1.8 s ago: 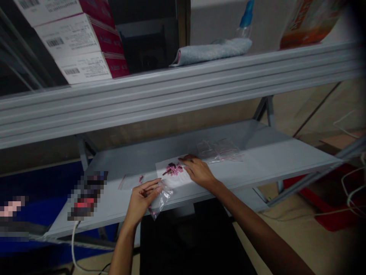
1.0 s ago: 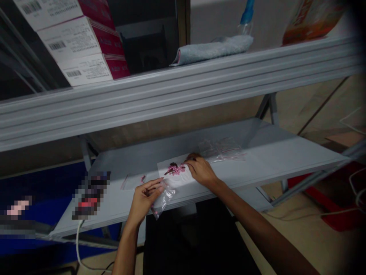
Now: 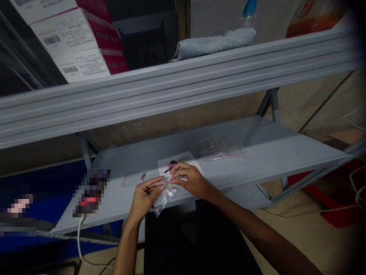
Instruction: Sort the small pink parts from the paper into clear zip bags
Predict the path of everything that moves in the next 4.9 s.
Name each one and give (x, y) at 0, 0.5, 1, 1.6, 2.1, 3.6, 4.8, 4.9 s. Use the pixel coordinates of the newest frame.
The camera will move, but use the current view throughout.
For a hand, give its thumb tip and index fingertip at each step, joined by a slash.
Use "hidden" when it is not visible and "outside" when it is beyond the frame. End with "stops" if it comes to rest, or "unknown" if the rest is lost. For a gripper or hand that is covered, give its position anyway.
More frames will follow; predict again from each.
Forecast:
clear zip bag: (164, 197) (161, 197) (164, 199) (163, 198) (163, 198) (139, 179) stops
clear zip bag: hidden hidden hidden hidden hidden hidden (172, 195) (161, 190)
left hand: (165, 188)/(164, 178) (162, 186)/(163, 180) (165, 185)/(166, 187) (165, 186)/(164, 186) (164, 187)/(164, 186) (131, 177)/(131, 174) (176, 195)/(172, 184) (165, 189)/(163, 181)
right hand: (172, 180)/(172, 181) (168, 187)/(165, 180) (167, 187)/(168, 190) (167, 187)/(168, 190) (168, 187)/(169, 191) (201, 152)/(200, 150) (180, 194)/(172, 175) (179, 179)/(175, 171)

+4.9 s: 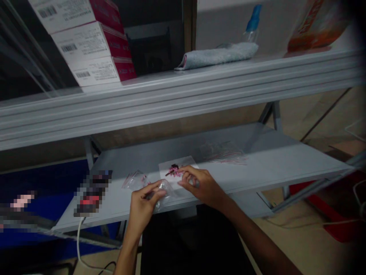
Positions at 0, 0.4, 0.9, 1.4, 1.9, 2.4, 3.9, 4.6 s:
clear zip bag: (162, 193) (158, 187) (169, 191) (171, 190) (165, 188) (166, 191) (172, 198) (172, 199)
left hand: (166, 192)/(164, 184) (158, 186)/(158, 176) (171, 190)/(168, 174) (173, 189)/(169, 173) (168, 186)/(163, 173) (173, 191)/(167, 175) (171, 187)/(170, 179) (172, 188)/(170, 180)
right hand: (181, 183)/(176, 174) (167, 173)/(166, 176) (171, 183)/(168, 181) (172, 185)/(171, 185) (187, 167)/(182, 167) (185, 173)/(185, 172) (182, 170)/(180, 172) (176, 182)/(173, 183)

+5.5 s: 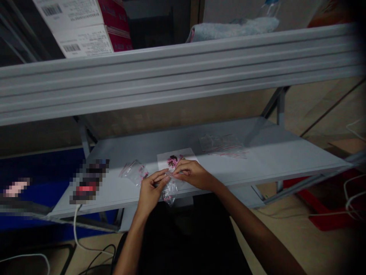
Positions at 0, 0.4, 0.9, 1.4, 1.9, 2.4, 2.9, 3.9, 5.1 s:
left hand: (170, 178)/(169, 170) (169, 178)/(169, 171) (170, 178)/(169, 170) (166, 176)/(167, 174) (168, 177)/(168, 178) (166, 176)/(166, 177) (167, 178)/(167, 178) (168, 177)/(166, 177) (164, 177)/(163, 178)
right hand: (175, 172)/(174, 174) (184, 163)/(181, 162) (176, 174)/(175, 174) (175, 178)/(175, 179) (169, 178)/(171, 180) stops

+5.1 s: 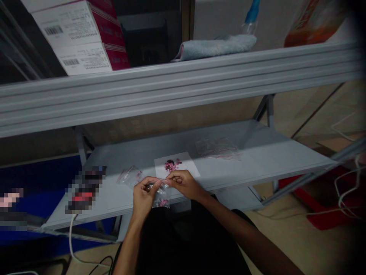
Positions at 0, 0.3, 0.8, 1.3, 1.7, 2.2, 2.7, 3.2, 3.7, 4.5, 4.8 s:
clear zip bag: (162, 195) (164, 193) (127, 171) stops
clear zip bag: hidden hidden hidden hidden (215, 150) (170, 185) (158, 193) (162, 193) (161, 190) (165, 193) (165, 193)
left hand: (162, 182)/(161, 183) (161, 181)/(162, 182) (127, 176)/(119, 170) (130, 177)/(127, 172) (131, 176)/(126, 168) (165, 187)/(167, 178) (157, 182)/(157, 175) (163, 185)/(164, 176) (160, 182)/(157, 171) (165, 185)/(164, 176) (166, 185)/(165, 176)
right hand: (166, 183)/(167, 186) (169, 178)/(170, 184) (169, 176)/(170, 183) (199, 154)/(194, 149) (210, 153)/(204, 148) (178, 178)/(174, 176) (183, 165)/(181, 164) (167, 183)/(163, 186) (179, 173)/(179, 172) (182, 164)/(179, 163) (179, 165)/(179, 164)

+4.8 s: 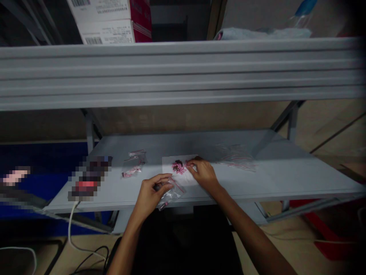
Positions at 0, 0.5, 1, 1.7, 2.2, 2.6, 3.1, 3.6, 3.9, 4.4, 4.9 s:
right hand: (187, 166)/(187, 165) (185, 177)/(183, 175) (178, 181)/(176, 181) (185, 167)/(185, 169) (184, 173)/(185, 170) (178, 179)/(176, 179) (183, 171)/(181, 171) (186, 170)/(183, 170) (187, 169)/(185, 169) (180, 176)/(179, 171) (185, 172)/(184, 165)

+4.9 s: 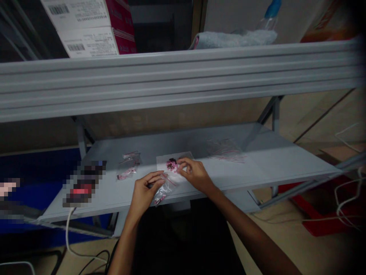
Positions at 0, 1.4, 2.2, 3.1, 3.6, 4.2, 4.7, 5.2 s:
clear zip bag: (164, 189) (165, 192) (170, 194) (170, 193) (167, 195) (163, 196) stops
left hand: (165, 180)/(164, 173) (161, 178)/(162, 176) (164, 180)/(163, 182) stops
right hand: (178, 170)/(177, 163) (171, 178)/(167, 176) (167, 179)/(167, 182) (167, 180)/(167, 183) (167, 180)/(167, 184) (166, 181)/(167, 184) stops

